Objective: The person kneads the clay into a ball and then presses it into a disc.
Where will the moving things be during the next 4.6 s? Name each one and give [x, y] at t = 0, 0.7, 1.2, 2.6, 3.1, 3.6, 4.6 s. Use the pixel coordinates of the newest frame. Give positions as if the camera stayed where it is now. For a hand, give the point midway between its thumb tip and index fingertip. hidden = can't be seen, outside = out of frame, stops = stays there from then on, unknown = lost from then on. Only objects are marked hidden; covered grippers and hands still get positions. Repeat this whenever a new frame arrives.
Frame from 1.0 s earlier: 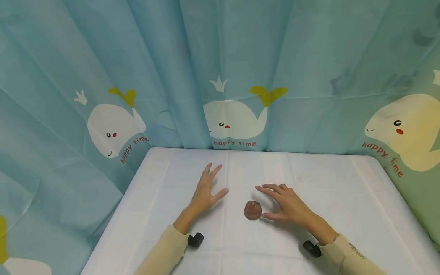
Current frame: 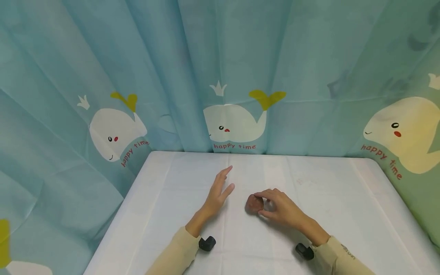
brown clay lump: [254, 204] [251, 188] [251, 189] [260, 192] [258, 193] [259, 194] hidden
left hand: [233, 175] [245, 162] [246, 161] [254, 162] [252, 163] [252, 164] [254, 159]
right hand: [257, 205] [254, 191] [251, 189] [270, 165] [270, 164] [269, 164] [265, 166]

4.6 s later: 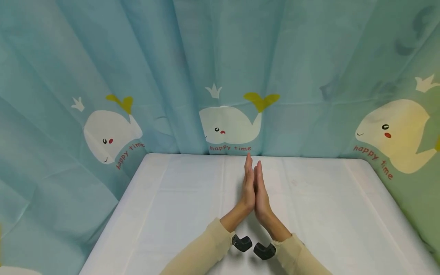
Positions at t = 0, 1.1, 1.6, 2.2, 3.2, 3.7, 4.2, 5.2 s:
left hand: [250, 160] [246, 157] [249, 156] [249, 154] [254, 155] [252, 150] [252, 147] [246, 154]
right hand: [261, 167] [267, 160] [269, 155] [276, 150] [273, 154] [269, 154] [271, 158] [262, 160]

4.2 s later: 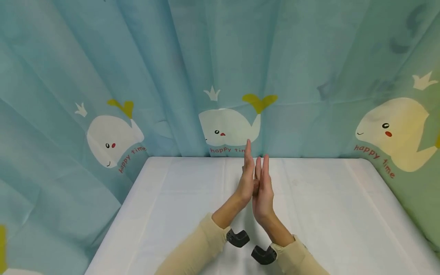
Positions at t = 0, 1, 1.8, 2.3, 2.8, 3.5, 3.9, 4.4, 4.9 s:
brown clay lump: [256, 186] [252, 193] [246, 193] [250, 192] [253, 194] [249, 196] [251, 196] [247, 195] [251, 196]
left hand: [251, 148] [245, 155] [237, 156] [240, 156] [248, 162] [240, 158] [244, 161] [237, 158] [243, 158]
right hand: [269, 159] [261, 160] [252, 167] [258, 161] [264, 156] [253, 165] [258, 161] [256, 166] [262, 165]

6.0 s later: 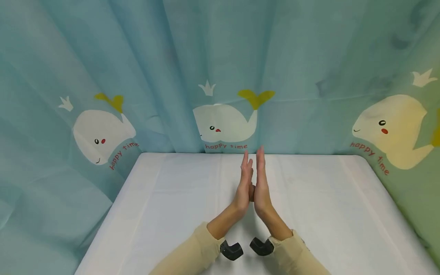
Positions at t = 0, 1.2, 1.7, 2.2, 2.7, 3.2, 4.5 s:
right hand: [262, 156] [253, 156] [266, 153] [258, 159] [254, 164] [267, 152] [266, 158]

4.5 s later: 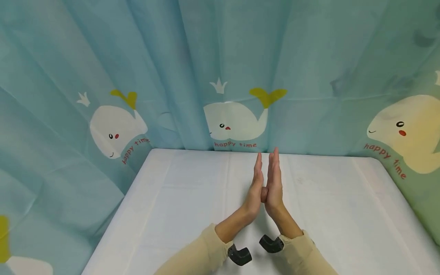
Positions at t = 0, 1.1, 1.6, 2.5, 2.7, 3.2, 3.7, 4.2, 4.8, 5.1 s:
brown clay lump: [264, 194] [257, 198] [258, 197] [253, 197] [261, 197] [254, 199] [255, 198] [263, 198] [262, 198] [258, 199]
left hand: [259, 161] [251, 160] [250, 155] [248, 160] [254, 166] [249, 164] [249, 158] [257, 162] [255, 161] [253, 160]
right hand: [276, 156] [264, 163] [266, 164] [262, 166] [271, 159] [262, 164] [263, 164] [273, 160] [273, 164] [269, 165]

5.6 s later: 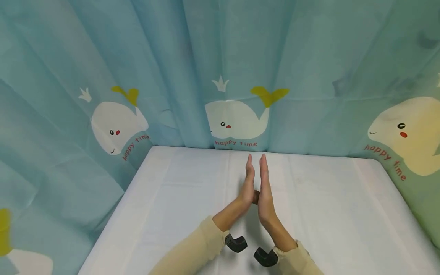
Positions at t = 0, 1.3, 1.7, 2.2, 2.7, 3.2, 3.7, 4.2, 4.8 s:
brown clay lump: [256, 197] [262, 198] [259, 202] [256, 197] [260, 192] [258, 193] [253, 192] [248, 191] [251, 188]
left hand: [250, 160] [256, 163] [259, 159] [254, 158] [256, 158] [252, 162] [249, 158] [242, 152] [243, 151]
right hand: [266, 164] [273, 160] [271, 169] [269, 166] [271, 157] [266, 155] [249, 164] [252, 163] [255, 158]

